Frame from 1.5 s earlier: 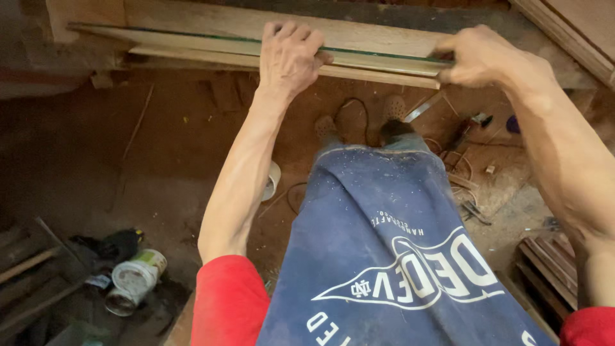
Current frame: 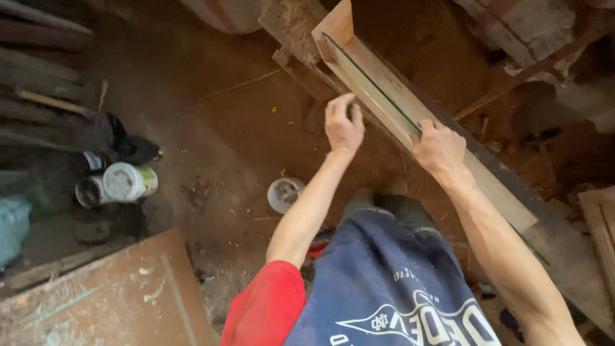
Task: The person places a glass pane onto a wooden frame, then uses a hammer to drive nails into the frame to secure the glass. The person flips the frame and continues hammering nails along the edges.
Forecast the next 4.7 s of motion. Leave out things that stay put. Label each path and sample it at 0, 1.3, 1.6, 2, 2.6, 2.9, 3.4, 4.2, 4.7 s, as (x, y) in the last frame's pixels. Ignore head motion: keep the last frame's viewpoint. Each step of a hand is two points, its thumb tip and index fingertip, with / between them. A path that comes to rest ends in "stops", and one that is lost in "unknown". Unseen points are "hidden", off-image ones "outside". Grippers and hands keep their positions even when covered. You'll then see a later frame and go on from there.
long glass pane: (423, 136) (417, 120) (420, 123) (445, 150) (452, 149) (461, 141) (462, 148) (441, 134) (432, 143)
wooden frame with end piece: (418, 117) (428, 113) (433, 117) (447, 125) stops
left hand: (356, 104)/(353, 95) (330, 45)/(324, 36) (331, 45)/(324, 37) (392, 85)/(389, 52) (438, 137)/(436, 129) (443, 123)/(442, 115) (436, 127)/(438, 123) (397, 136)/(401, 116) (397, 139)/(400, 120)
right hand: (415, 134)/(425, 126) (413, 119)/(420, 118) (421, 122)/(423, 119) (476, 180)/(488, 148) (527, 221)/(545, 223) (534, 219)/(545, 222) (466, 161)/(484, 155) (461, 155)/(471, 158) (453, 162)/(465, 165)

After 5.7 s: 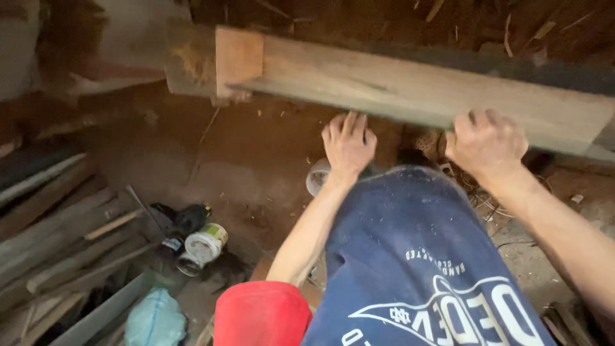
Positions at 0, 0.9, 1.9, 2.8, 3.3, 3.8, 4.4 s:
long glass pane: (418, 115) (424, 105) (423, 98) (409, 84) (385, 106) (418, 93) (473, 105)
wooden frame with end piece: (418, 89) (418, 89) (418, 89) (418, 89) (407, 57) (438, 51) (487, 59)
left hand: (368, 129)/(363, 114) (335, 80)/(333, 66) (333, 77)/(330, 64) (239, 76)/(176, 67) (239, 77)/(229, 55) (264, 73)/(251, 59) (279, 90)/(264, 79)
right hand: (453, 130)/(466, 125) (413, 134)/(436, 55) (372, 135)/(397, 51) (384, 91)/(391, 72) (391, 100)/(411, 93) (408, 90)/(428, 83) (442, 95)/(450, 90)

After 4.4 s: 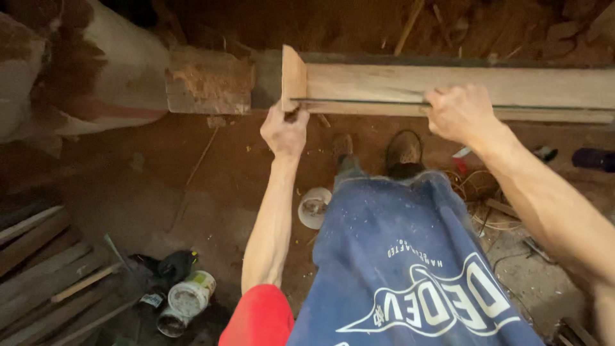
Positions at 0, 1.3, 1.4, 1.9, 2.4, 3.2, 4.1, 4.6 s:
long glass pane: (456, 105) (426, 85) (428, 90) (425, 91) (442, 96) (399, 115) (418, 106) (433, 102)
wooden frame with end piece: (452, 83) (409, 90) (409, 90) (409, 90) (409, 90) (409, 90) (404, 83) (423, 76)
left hand: (301, 105)/(289, 96) (349, 85)/(352, 74) (347, 77)/(353, 75) (350, 82)/(352, 82) (338, 99)/(343, 98) (363, 121)/(355, 115) (247, 60)/(225, 56) (291, 55)/(278, 58)
right hand: (429, 104)/(434, 101) (517, 98)/(531, 84) (524, 102)/(531, 92) (523, 107)/(534, 90) (579, 127)/outside (536, 112)/(551, 100) (418, 124)/(428, 97) (401, 107)/(406, 96)

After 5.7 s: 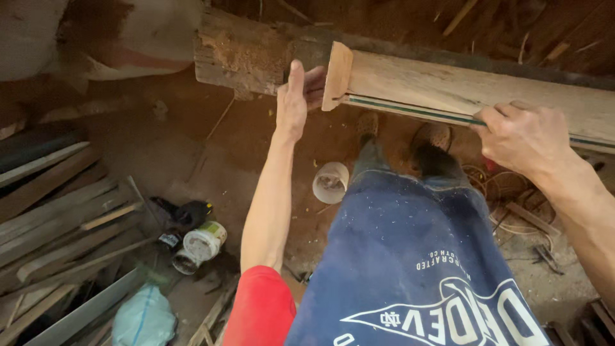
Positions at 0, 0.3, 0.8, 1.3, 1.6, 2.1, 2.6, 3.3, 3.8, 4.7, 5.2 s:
long glass pane: (490, 123) (480, 106) (468, 93) (457, 100) (459, 109) (478, 115) (473, 116) (471, 120) (468, 121) (469, 121) (507, 122)
wooden frame with end piece: (480, 94) (476, 87) (469, 76) (466, 79) (466, 79) (466, 79) (472, 76) (483, 75) (480, 73) (479, 78) (491, 86)
left hand: (294, 65)/(321, 70) (308, 85)/(323, 81) (342, 85)/(323, 65) (374, 111)/(348, 108) (392, 106)/(389, 89) (301, 84)/(272, 60) (305, 64)/(287, 49) (305, 59)/(289, 47) (302, 68)/(288, 51) (306, 69)/(291, 64) (318, 80)/(301, 74)
right hand: (479, 127)/(491, 125) (478, 116)/(486, 113) (488, 106)/(483, 100) (470, 105)/(464, 101) (487, 114)/(483, 113) (483, 123)/(498, 119) (480, 123)/(494, 118) (484, 114)/(502, 117) (480, 116)/(495, 117) (482, 117)/(494, 120) (499, 121)/(501, 118)

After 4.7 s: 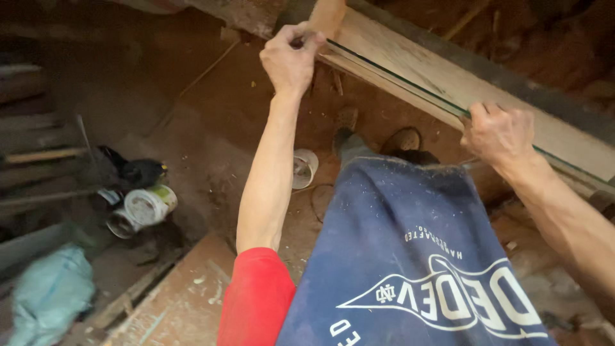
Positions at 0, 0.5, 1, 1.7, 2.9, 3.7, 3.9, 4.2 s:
long glass pane: (461, 114) (489, 123) (504, 118) (488, 104) (471, 102) (446, 129) (452, 135) (461, 125)
wooden frame with end piece: (461, 90) (471, 100) (475, 91) (467, 93) (441, 115) (442, 95) (438, 93) (440, 89)
left hand: (320, 34)/(305, 26) (328, 49)/(311, 42) (322, 58)/(306, 55) (369, 48)/(345, 32) (359, 92)/(353, 88) (348, 62)/(344, 45) (350, 60)/(341, 50) (360, 69)/(339, 46)
right hand: (467, 118)/(477, 121) (479, 125)/(482, 121) (481, 120)/(483, 110) (495, 105)/(496, 111) (504, 114)/(495, 109) (503, 166)/(504, 162) (502, 165)/(501, 161) (505, 154)/(510, 146)

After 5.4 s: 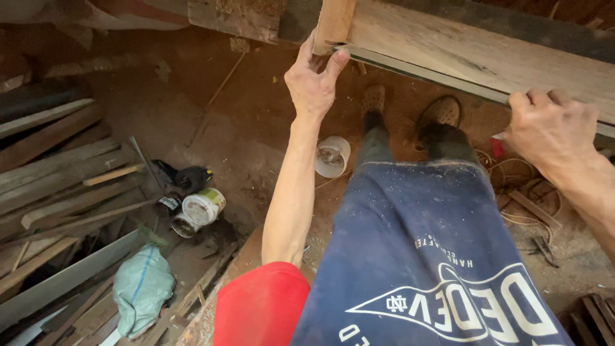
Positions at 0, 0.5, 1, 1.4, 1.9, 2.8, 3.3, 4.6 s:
long glass pane: (500, 96) (502, 102) (509, 105) (499, 98) (527, 101) (563, 87) (505, 99) (506, 103)
wooden frame with end piece: (476, 58) (492, 67) (503, 72) (497, 64) (523, 64) stops
left hand: (344, 51)/(322, 25) (353, 56)/(332, 29) (345, 52)/(335, 33) (350, 64)/(336, 30) (377, 73)/(363, 27) (403, 118)/(399, 116) (460, 125)/(458, 101) (456, 87)/(467, 88)
right hand: (518, 122)/(530, 115) (535, 112)/(533, 115) (530, 114)/(529, 115) (525, 107)/(526, 110) (531, 121)/(543, 99) outside outside outside

